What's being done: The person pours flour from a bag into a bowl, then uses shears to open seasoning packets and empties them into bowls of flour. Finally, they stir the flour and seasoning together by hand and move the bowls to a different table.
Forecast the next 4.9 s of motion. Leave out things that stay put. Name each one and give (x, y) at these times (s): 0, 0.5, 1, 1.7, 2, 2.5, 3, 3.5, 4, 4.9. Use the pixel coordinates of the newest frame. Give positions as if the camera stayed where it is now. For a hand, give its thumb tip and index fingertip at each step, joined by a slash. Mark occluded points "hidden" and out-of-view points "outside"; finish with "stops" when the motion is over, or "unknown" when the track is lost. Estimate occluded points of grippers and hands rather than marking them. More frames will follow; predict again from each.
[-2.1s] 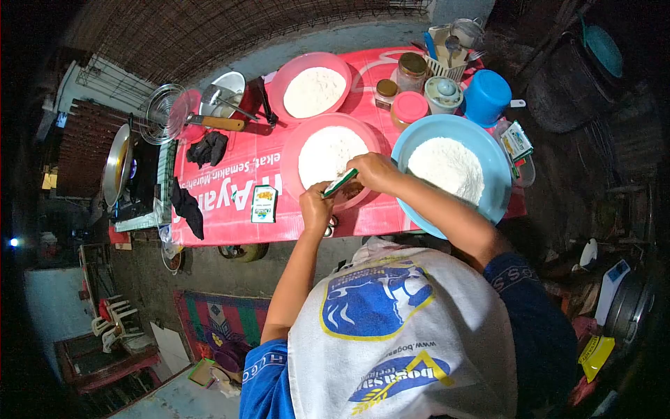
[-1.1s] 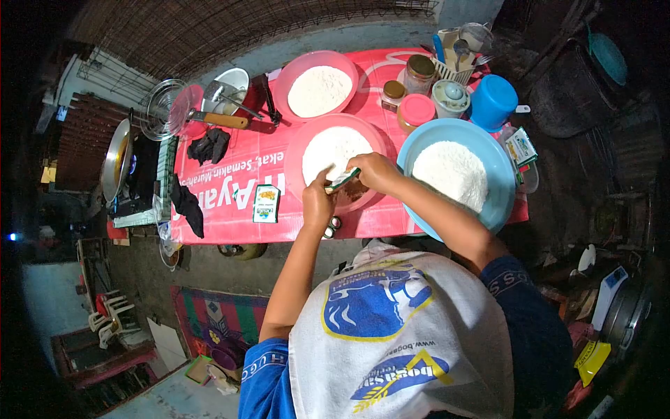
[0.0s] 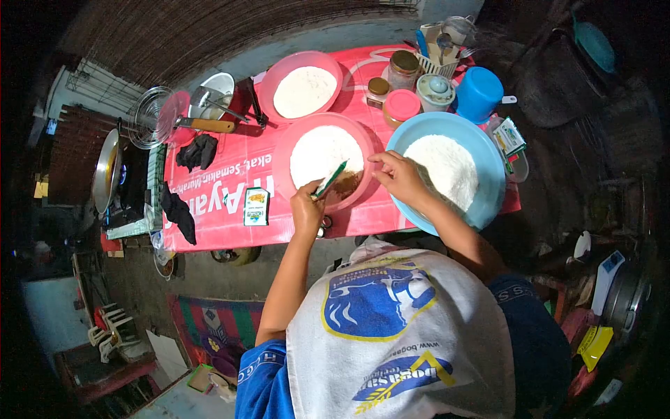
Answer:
green and white seasoning packet: (331, 179) (333, 182) (329, 188) (301, 189) (388, 168) (533, 149) (519, 134) hidden hidden hidden
green and brown seasoning packet: hidden hidden hidden hidden hidden hidden (510, 156) (526, 140) (283, 227) (267, 259)
black-handled scissors: (325, 224) (325, 224) (325, 224) (325, 224) (325, 224) (325, 224) (325, 224) (325, 224) (325, 224) (306, 237)
left hand: (324, 191)/(323, 178) (324, 193)/(325, 177) (319, 205)/(321, 180) (312, 189)/(315, 187) (398, 178)/(395, 167) (514, 163)/(513, 150) (504, 166)/(507, 156) (528, 162)/(518, 129) (277, 222)/(278, 217) (263, 251)/(268, 249)
right hand: (376, 173)/(372, 159) (376, 176)/(374, 168) (382, 176)/(379, 169) (399, 173)/(394, 170) (418, 166)/(412, 151) (545, 151)/(545, 145) (513, 165)/(514, 162) (541, 147)/(540, 143) (348, 225)/(349, 222) (320, 245)/(315, 236)

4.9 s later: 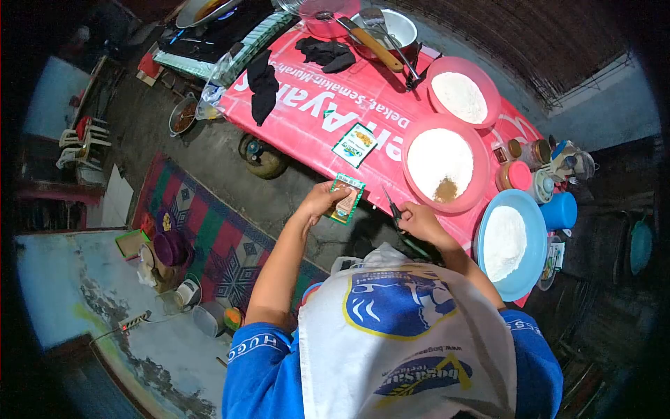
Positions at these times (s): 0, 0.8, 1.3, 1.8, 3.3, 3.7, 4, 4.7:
green and brown seasoning packet: (344, 199) (345, 191) (342, 190) (345, 187) (408, 174) (435, 181) (451, 179) (456, 184)
black-handled scissors: (394, 208) (381, 204) (372, 196) (369, 185) (403, 197) (403, 197) (403, 197) hidden
left hand: (349, 189)/(352, 191) (354, 184)/(356, 186) (352, 182)/(352, 183) (356, 183)/(357, 183) (415, 162)/(420, 162) (437, 172)/(433, 165) (448, 175)/(447, 165) (441, 184)/(445, 175)
right hand: (400, 224)/(398, 213) (381, 222)/(384, 206) (372, 212)/(373, 200) (368, 205)/(372, 197) (445, 200)/(446, 196) (460, 189)/(461, 186) (463, 185)/(462, 185) (480, 200)/(482, 195)

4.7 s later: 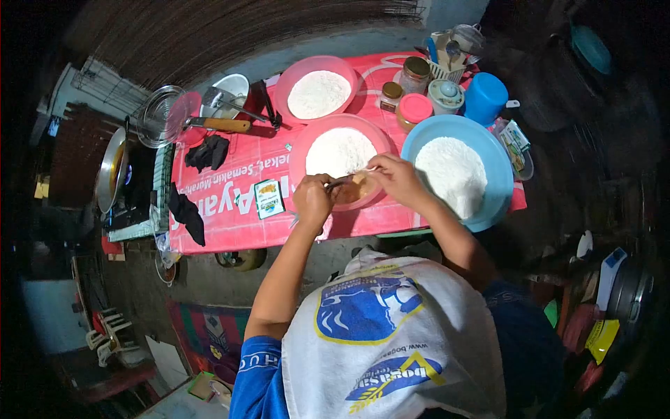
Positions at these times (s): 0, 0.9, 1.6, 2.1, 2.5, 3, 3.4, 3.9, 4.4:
left hand: (336, 189)/(332, 180) (360, 165)/(362, 158) (378, 160)/(377, 157) (373, 167)/(365, 167) (382, 166)/(378, 164) (374, 167)/(368, 164) (378, 164)/(375, 162) (379, 163)/(374, 158) (367, 171)/(363, 174)
right hand: (372, 175)/(371, 169) (529, 169)/(526, 165) (525, 153)/(524, 153) (530, 153)/(530, 152) (529, 155)/(530, 152) (528, 165)/(526, 160) (523, 162)/(524, 159) (533, 153)/(532, 152) (532, 157)/(534, 150)

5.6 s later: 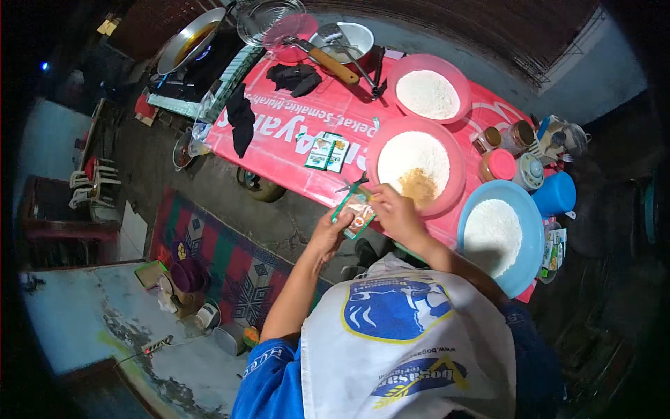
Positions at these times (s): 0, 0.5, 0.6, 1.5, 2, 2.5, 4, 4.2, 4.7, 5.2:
green and brown seasoning packet: (355, 213) (300, 218) (300, 217) (300, 199) (310, 202) (317, 201) (481, 225) (505, 235) (497, 229) (504, 226)
black-handled scissors: (354, 186) (345, 187) (346, 186) (342, 210) (336, 217) (336, 210) (353, 197) stops
left hand: (350, 212)/(353, 203) (295, 222)/(297, 218) (295, 219)/(296, 217) (295, 201)/(294, 198) (307, 203)/(305, 201) (312, 202)/(310, 198) (482, 230)/(488, 212) (504, 242)/(515, 225) (500, 232)/(496, 227) (505, 230)/(502, 226)
right hand: (371, 201)/(371, 190) (350, 208)/(352, 188) (351, 207)/(353, 189) (348, 225)/(350, 216) (338, 236)/(339, 224) (337, 230)/(342, 218) (484, 242)/(491, 228) (510, 243)/(514, 236) (552, 263)/(555, 260) (555, 271)/(559, 270)

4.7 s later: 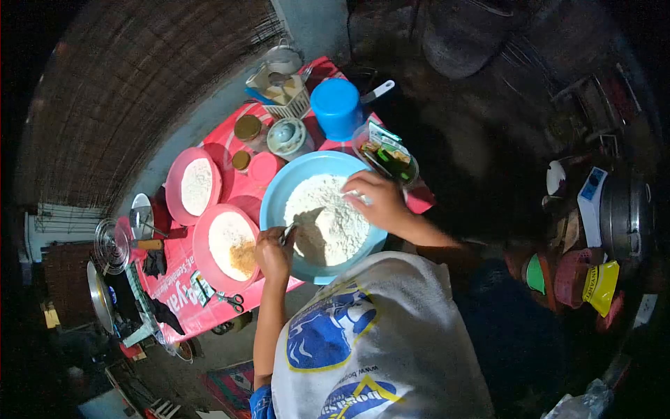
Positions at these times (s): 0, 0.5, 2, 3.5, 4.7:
green and brown seasoning packet: (287, 233) (285, 228) (287, 231) (291, 231) (204, 302)
bright green and red seasoning packet: hidden hidden hidden (395, 126) (169, 335)
left hand: (292, 231)/(285, 232) (289, 227)/(285, 228) (292, 228)/(287, 228) (289, 237)/(288, 227) (196, 305)/(200, 300)
right hand: (348, 199)/(348, 192) (404, 165)/(406, 159) (388, 178)/(391, 175) (396, 148)/(400, 145) (221, 305)/(223, 299)

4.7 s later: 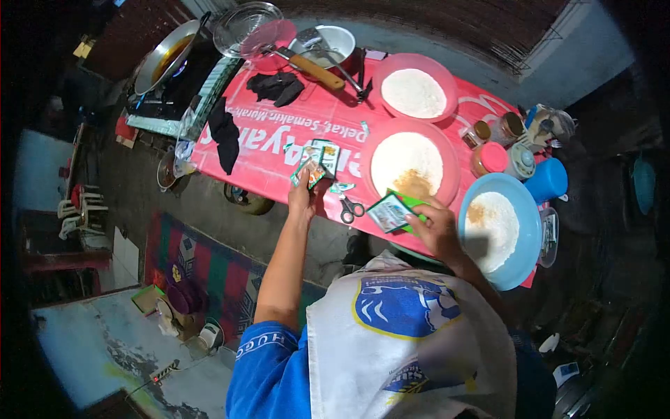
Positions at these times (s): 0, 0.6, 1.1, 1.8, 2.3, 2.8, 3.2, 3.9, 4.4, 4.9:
green and brown seasoning packet: (309, 174) (293, 155) stops
white seasoning packet with green border: (389, 213) (290, 196) (306, 200) (308, 195) (308, 198) (307, 201) (308, 204) (307, 192) (373, 193) (463, 204)
bright green and red seasoning packet: (412, 203) (313, 192) (326, 189) stops
black-handled scissors: (349, 207) (349, 207) (351, 208) (354, 210) (341, 208) (337, 204) (327, 199) (334, 205) (339, 206) (346, 207)
left hand: (306, 170)/(311, 169) (287, 189)/(290, 186) (300, 187)/(307, 188) (307, 184)/(313, 184) unknown
right hand: (412, 217)/(415, 213) (319, 190)/(323, 175) (357, 206)/(358, 198) (351, 232)/(359, 216) (340, 228)/(349, 216) (336, 219)/(343, 211) (327, 213)/(330, 207) (337, 206)/(338, 191) (385, 195)/(387, 188) (480, 209)/(486, 211)

